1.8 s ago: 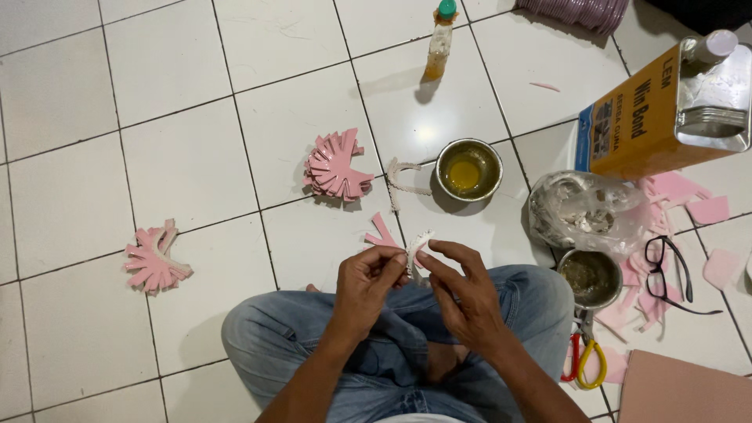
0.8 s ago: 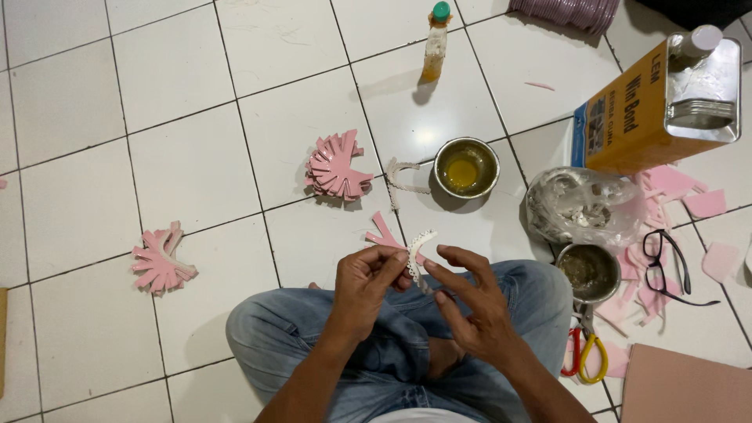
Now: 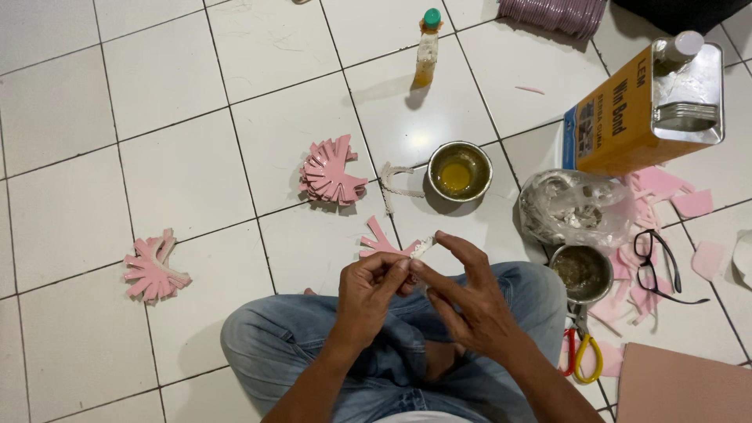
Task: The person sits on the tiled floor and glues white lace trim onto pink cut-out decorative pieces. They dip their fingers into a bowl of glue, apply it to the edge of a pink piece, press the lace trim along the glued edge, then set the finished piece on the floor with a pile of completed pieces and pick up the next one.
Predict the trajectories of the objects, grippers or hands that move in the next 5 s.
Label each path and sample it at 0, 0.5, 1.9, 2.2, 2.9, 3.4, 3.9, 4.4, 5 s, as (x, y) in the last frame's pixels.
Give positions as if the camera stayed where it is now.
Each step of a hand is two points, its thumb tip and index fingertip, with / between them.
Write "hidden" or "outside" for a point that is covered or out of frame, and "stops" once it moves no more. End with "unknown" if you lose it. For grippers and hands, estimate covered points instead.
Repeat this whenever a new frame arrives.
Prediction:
white lace trim strip: (415, 255) (411, 258) (369, 271) (385, 260) (393, 265) (402, 267) (397, 259) (396, 257) (378, 255)
left hand: (404, 263)/(414, 264) (398, 256)/(409, 257) (363, 268)/(372, 271) (377, 256)/(386, 260) (382, 260)/(392, 266) (394, 273)/(404, 277) (394, 273)/(404, 278) (390, 267)/(400, 271) (369, 259)/(379, 263)
right hand: (434, 294)/(418, 267) (427, 301)/(443, 253) (445, 198)/(461, 187) (453, 230)/(446, 224) (446, 305)/(419, 299) (422, 301)/(434, 253) (435, 300)/(409, 277) (443, 310)/(411, 283) (448, 318)/(426, 290)

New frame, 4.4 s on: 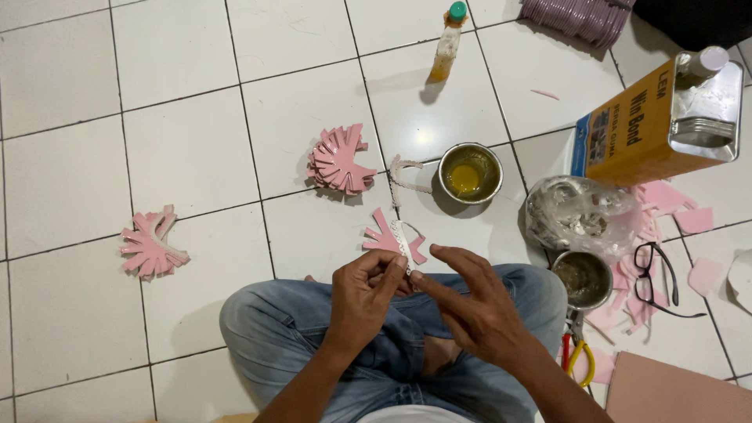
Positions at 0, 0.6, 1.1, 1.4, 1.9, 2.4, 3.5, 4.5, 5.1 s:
white lace trim strip: (407, 250) (388, 247) (381, 260) (388, 273) (395, 279) (408, 283) (397, 254) (384, 233) (384, 246)
pink fan-shaped cut-out piece: (389, 243) (389, 243) (389, 243) (389, 243) (389, 243) (389, 243) (389, 239) (403, 262) (400, 273)
left hand: (400, 260)/(409, 265) (378, 250)/(387, 255) (372, 263)/(382, 267) (375, 273)/(385, 281) (382, 277)/(390, 287) (398, 283)/(403, 299) (389, 244)/(400, 250) (370, 235)/(379, 226) (372, 249)/(380, 236)
right hand: (449, 306)/(420, 277) (452, 315)/(434, 285) (422, 261)/(443, 224) (417, 274)/(444, 230) (420, 285)/(442, 253) (414, 299)/(431, 276) (422, 259)/(442, 215) (397, 239)/(416, 187) (397, 245)/(417, 195)

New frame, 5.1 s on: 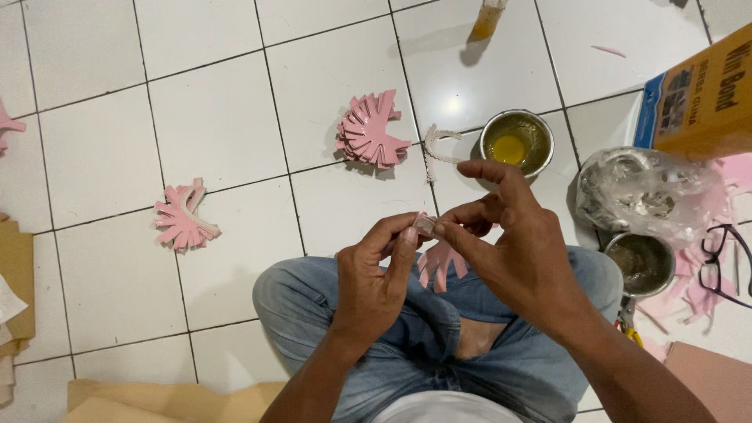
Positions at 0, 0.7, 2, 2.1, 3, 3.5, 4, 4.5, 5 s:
white lace trim strip: (428, 228) (443, 238) (456, 266) (455, 266) (448, 272) (447, 273) (447, 271) (455, 278) (461, 286)
pink fan-shaped cut-out piece: (441, 255) (442, 256) (451, 284) (450, 284) (438, 291) (437, 290) (441, 291) (441, 295) (446, 301)
left hand: (414, 230)/(422, 215) (406, 230)/(412, 223) (404, 257)/(407, 241) (399, 257)/(406, 241) (406, 255)/(416, 248) (426, 277)/(427, 265) (433, 279)/(435, 268) (430, 279)/(433, 264) (436, 289)/(437, 270)
right hand: (443, 227)/(468, 170) (469, 226)/(490, 173) (506, 267)/(538, 202) (505, 268)/(536, 203) (493, 272)/(513, 213) (502, 274)/(535, 212) (479, 289)/(476, 259) (518, 275)/(575, 204) (514, 276)/(553, 203)

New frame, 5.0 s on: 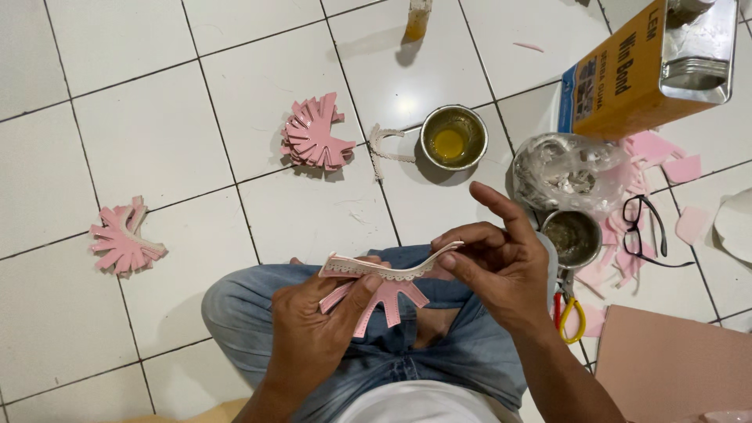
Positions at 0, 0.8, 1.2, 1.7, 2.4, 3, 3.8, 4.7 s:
left hand: (375, 279)/(376, 261) (384, 279)/(387, 261) (369, 280)/(372, 256) (346, 269)/(360, 258) (341, 278)/(342, 262) (356, 285)/(357, 274) (368, 285)/(372, 273) (387, 290)/(389, 271)
right hand: (448, 259)/(476, 187) (421, 278)/(447, 203) (429, 275)/(461, 205) (426, 273)/(448, 209) (426, 266)/(442, 200) (421, 271)/(434, 203) (415, 279)/(428, 209) (426, 273)/(445, 204)

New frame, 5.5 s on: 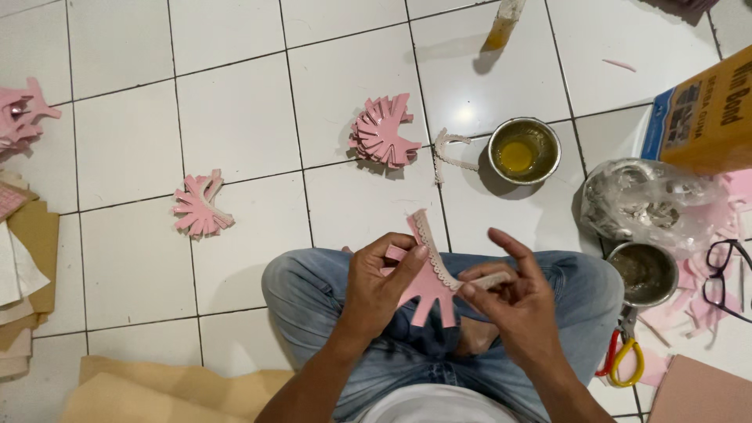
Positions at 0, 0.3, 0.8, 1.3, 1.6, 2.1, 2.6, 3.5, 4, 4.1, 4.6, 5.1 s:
white lace trim strip: (442, 273) (445, 295) (452, 302) (442, 293) (449, 265) (440, 252) (448, 256) (448, 256) (427, 279) (423, 273) (390, 212) (297, 173)
pink fan-shaped cut-out piece: (427, 283) (432, 303) (437, 310) (428, 301) (434, 265) (428, 254) (434, 255) (432, 259) (415, 289) (410, 283) (377, 217) (284, 172)
left hand: (425, 249)/(428, 250) (436, 269)/(433, 271) (445, 278)/(433, 290) (438, 266)/(430, 274) (437, 262)/(434, 256) (425, 247)/(425, 245) (430, 254)/(431, 249) (414, 245)/(418, 245) (412, 236)/(413, 244) (406, 228)/(408, 236) (365, 202)/(367, 193) (282, 152)/(266, 136)
right hand: (473, 284)/(495, 232) (471, 262)/(489, 204) (466, 247)/(487, 197) (445, 302)/(448, 242) (449, 282)/(462, 224) (471, 293)/(497, 234) (466, 285)/(478, 229) (474, 285)/(485, 237) (470, 291)/(472, 236) (461, 282)/(465, 231) (429, 234)/(440, 197) (435, 227)/(443, 208)

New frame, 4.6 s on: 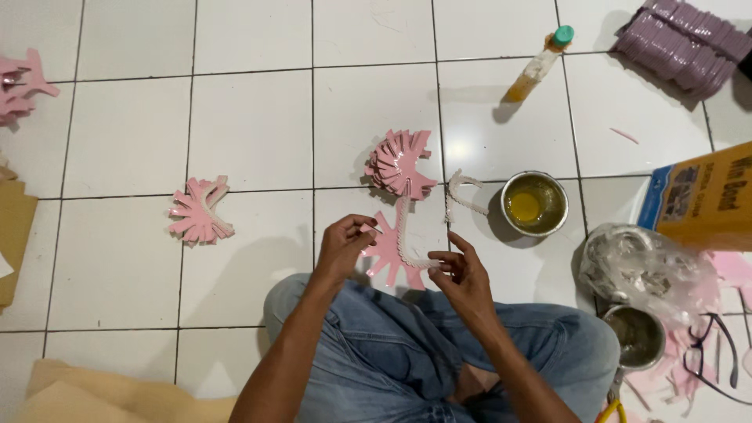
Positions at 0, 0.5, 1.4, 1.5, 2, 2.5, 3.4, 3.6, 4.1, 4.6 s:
white lace trim strip: (402, 247) (309, 193) (334, 200) (317, 190) (274, 206) (206, 207) (222, 209) stops
pink fan-shaped cut-out piece: (389, 250) (301, 193) (326, 205) (311, 193) (273, 217) (195, 212) (208, 214) stops
pink fan-shaped cut-out piece: (403, 163) (403, 163) (403, 163) (403, 163) (403, 163) (403, 163) (403, 163) (403, 163) (403, 163) (410, 181)
left hand: (375, 232)/(377, 223) (295, 168)/(280, 150) (329, 178)/(310, 154) (316, 193)/(293, 168) (261, 206)/(253, 192) (180, 177)/(176, 166) (445, 289)/(443, 264) (440, 253)/(436, 218) (410, 280)/(412, 264) (384, 242)/(373, 227)
right hand: (434, 272)/(449, 236) (437, 263)/(445, 245) (435, 260)/(449, 241) (434, 259)/(449, 240) (420, 252)/(446, 226) (418, 253)/(440, 228) (477, 236)/(501, 213) (478, 258)/(496, 237) (427, 210)/(445, 182) (427, 204)/(439, 169)

